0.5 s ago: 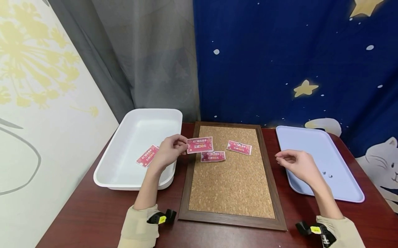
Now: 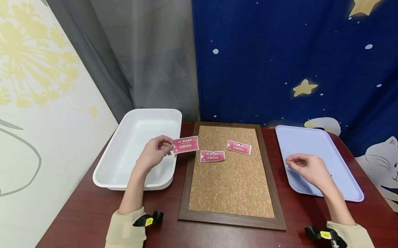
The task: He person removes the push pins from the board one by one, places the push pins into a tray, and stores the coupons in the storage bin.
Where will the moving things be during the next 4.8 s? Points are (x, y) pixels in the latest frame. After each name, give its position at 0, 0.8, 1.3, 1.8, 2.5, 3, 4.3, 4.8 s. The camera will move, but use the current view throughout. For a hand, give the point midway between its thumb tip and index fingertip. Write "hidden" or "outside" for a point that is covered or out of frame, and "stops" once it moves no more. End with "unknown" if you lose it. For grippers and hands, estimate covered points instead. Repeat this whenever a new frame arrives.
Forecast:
pink coupon: (185, 145) (166, 149) (157, 151) (152, 152) (150, 156) (148, 159) stops
left hand: (169, 146) (150, 152) (141, 152) (136, 154) (134, 158) (131, 162) (132, 155) (146, 152)
right hand: (284, 162) (306, 169) (320, 171) (326, 173) (325, 177) (326, 177) (327, 173) (316, 165)

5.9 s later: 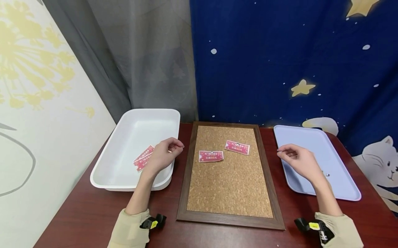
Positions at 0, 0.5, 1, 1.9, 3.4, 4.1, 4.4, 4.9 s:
left hand: (178, 149) (189, 149) (195, 149) (199, 153) (199, 152) (198, 155) stops
right hand: (276, 153) (257, 148) (234, 148) (210, 154) stops

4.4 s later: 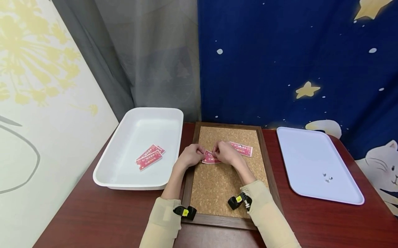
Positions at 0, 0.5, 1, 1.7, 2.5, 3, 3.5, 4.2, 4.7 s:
pink coupon: (211, 158) (212, 157) (213, 157) (214, 154) (210, 150) (204, 147) (192, 146) (172, 146) (164, 148)
small metal push pin: (214, 152) (215, 152) (219, 150) (229, 149) (247, 147) (264, 149) (281, 152) hidden hidden
left hand: (201, 156) (200, 156) (200, 155) (200, 151) (196, 149) (188, 147) (177, 147) (156, 148) (149, 150)
right hand: (210, 155) (210, 154) (215, 149) (226, 147) (245, 147) (263, 149) (280, 153) (308, 163) (324, 171)

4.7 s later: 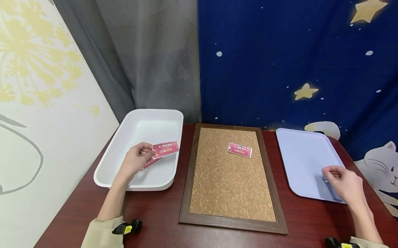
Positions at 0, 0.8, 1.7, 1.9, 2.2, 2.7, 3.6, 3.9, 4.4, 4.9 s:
pink coupon: (165, 149) (154, 155) (152, 159) stops
left hand: (149, 151) (138, 158) (135, 161) (134, 161) (134, 159) (141, 153) (169, 148) (178, 148) (196, 150) (210, 150)
right hand: (322, 172) (318, 176) (315, 179) (317, 177) (318, 176) (315, 172) (294, 162) (287, 160) (270, 159) (258, 155)

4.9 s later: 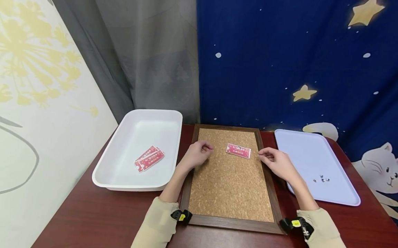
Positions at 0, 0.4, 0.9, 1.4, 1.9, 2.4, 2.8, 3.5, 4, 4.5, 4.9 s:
left hand: (209, 151) (216, 152) (221, 149) (223, 147) stops
right hand: (257, 156) (247, 153) (242, 152) (240, 150) (237, 149) stops

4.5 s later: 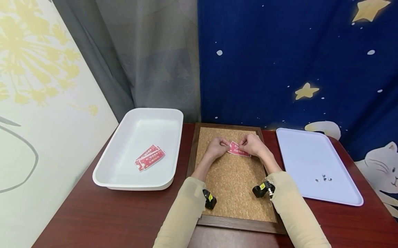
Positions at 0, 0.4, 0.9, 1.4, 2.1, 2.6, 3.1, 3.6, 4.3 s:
pink coupon: (238, 150) (238, 150) (238, 150) (238, 150) (236, 156) (231, 153) (219, 148) (203, 145) (177, 145)
small metal push pin: (240, 146) (240, 146) (240, 146) (242, 147) (251, 152) (257, 153) (269, 156) (282, 157) hidden
left hand: (226, 147) (226, 147) (226, 147) (225, 148) (222, 153) (216, 150) (204, 145) (187, 143) (161, 145)
right hand: (237, 148) (238, 148) (238, 148) (240, 150) (248, 153) (255, 156) (269, 157) (281, 158) (307, 162)

